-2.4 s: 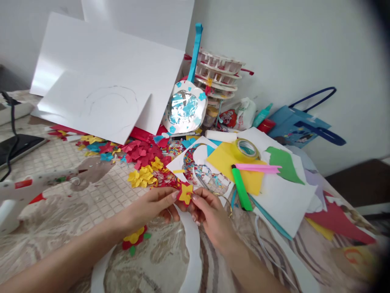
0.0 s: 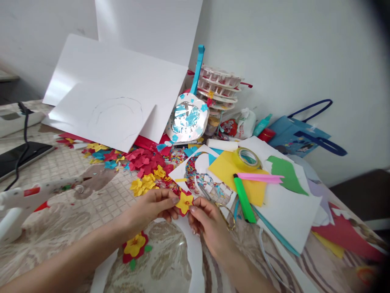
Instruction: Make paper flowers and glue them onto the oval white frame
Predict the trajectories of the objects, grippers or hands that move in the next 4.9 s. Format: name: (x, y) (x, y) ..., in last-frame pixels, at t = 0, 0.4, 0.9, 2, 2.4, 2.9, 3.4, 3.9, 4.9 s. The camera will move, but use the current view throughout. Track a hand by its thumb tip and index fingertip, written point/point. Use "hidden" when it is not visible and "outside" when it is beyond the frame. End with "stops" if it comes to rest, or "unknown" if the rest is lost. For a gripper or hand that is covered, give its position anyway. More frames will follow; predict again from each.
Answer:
yellow and red paper flower: (185, 203) (185, 202) (188, 216) (187, 219) (187, 218) (184, 219) (180, 220) (182, 215) (179, 214)
left hand: (182, 198)/(178, 206) (182, 197)/(179, 207) (187, 211)/(181, 218) (188, 212)/(182, 218) (187, 213)/(184, 217) (184, 214)/(182, 219) (181, 214)/(180, 221) (182, 210)/(180, 216) (179, 209)/(176, 215)
right hand: (190, 206)/(193, 214) (189, 206)/(193, 214) (192, 204)/(192, 211) (188, 208)/(191, 214) (188, 207)/(190, 213) (191, 210)/(183, 213) (185, 212)/(187, 218) (186, 203)/(186, 209) (182, 205)/(184, 210)

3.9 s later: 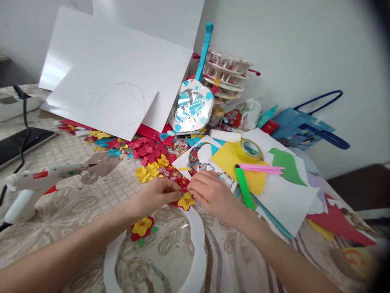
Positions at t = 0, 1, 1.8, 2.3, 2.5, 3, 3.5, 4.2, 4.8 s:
left hand: (186, 196)/(184, 202) (183, 195)/(181, 201) (185, 196)/(183, 197) (184, 193)/(181, 198) (183, 192)/(180, 200) (183, 192)/(180, 197) (186, 191)/(183, 194) (187, 185)/(182, 197) (187, 188)/(183, 195)

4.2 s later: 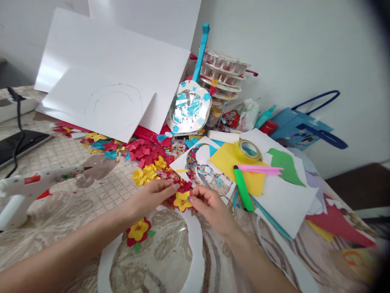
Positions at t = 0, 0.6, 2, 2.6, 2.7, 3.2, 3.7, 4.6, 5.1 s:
yellow and red paper flower: (183, 200) (183, 197) (186, 197) (186, 197) (186, 197) (186, 198) (185, 197) (185, 194) (181, 186)
left hand: (184, 188)/(179, 200) (184, 191)/(181, 198) (187, 196)/(182, 202) (186, 196)/(181, 203) (187, 196)/(182, 203) (186, 197)/(180, 203) (188, 197)/(183, 202) (186, 194)/(180, 201) (180, 184)/(174, 191)
right hand: (188, 197)/(192, 203) (187, 196)/(190, 202) (186, 200)/(185, 201) (185, 201)/(184, 201) (185, 201)/(184, 201) (185, 199)/(183, 200) (184, 202)/(184, 200) (214, 182)/(213, 185) (226, 208)/(220, 198)

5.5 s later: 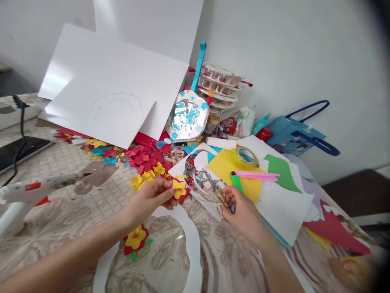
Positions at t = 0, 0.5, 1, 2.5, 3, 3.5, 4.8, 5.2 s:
yellow and red paper flower: (179, 189) (180, 192) (184, 202) (182, 202) (184, 201) (183, 203) (180, 205) (180, 206)
gold-handled scissors: (218, 193) (211, 195) (200, 196) (199, 202) (202, 202) (202, 202) (219, 248) (216, 247)
left hand: (180, 190)/(173, 193) (181, 193)/(173, 195) (185, 201)/(180, 206) (183, 200)/(177, 203) (182, 202)/(178, 203) (182, 202)/(176, 207) (178, 205)/(172, 210) (178, 205)/(171, 210)
right hand: (224, 206)/(222, 195) (200, 196)/(201, 200) (191, 200)/(192, 203) (189, 205)/(194, 214) (190, 202)/(195, 211) (190, 200)/(192, 206) (203, 254)/(226, 261) (201, 251)/(224, 262)

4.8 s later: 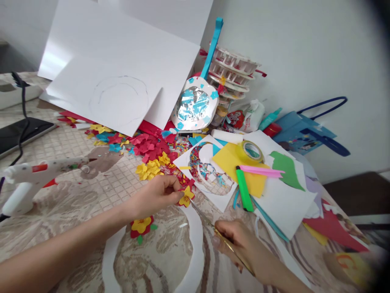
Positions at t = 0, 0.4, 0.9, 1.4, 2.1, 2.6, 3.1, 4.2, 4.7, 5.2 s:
gold-handled scissors: (223, 238) (221, 236) (222, 237) (224, 239) (223, 238) (223, 238) (223, 238) (213, 192) (211, 188) (209, 195)
right hand: (207, 242)/(229, 250) (205, 240)/(228, 250) (206, 240)/(229, 250) (208, 243)/(232, 253) (208, 240)/(230, 252) (208, 241)/(230, 252) (209, 240)/(231, 252) (201, 194)/(201, 197) (199, 191)/(200, 196) (196, 196)/(199, 203)

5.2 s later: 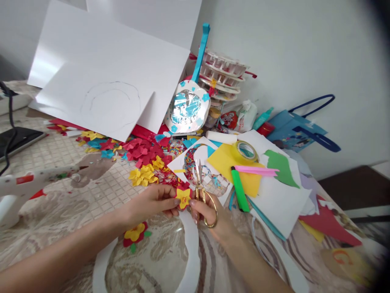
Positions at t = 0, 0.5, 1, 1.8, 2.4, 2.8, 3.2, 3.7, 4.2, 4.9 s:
yellow and red paper flower: (183, 198) (181, 190) (174, 175) stops
gold-handled scissors: (202, 198) (206, 199) (196, 219) (193, 217) stops
left hand: (185, 202)/(177, 207) (181, 192)/(174, 198) (176, 180)/(170, 185) stops
right hand: (190, 200)/(193, 207) (197, 195)/(194, 206) (189, 217)/(194, 235) (185, 216)/(190, 235) stops

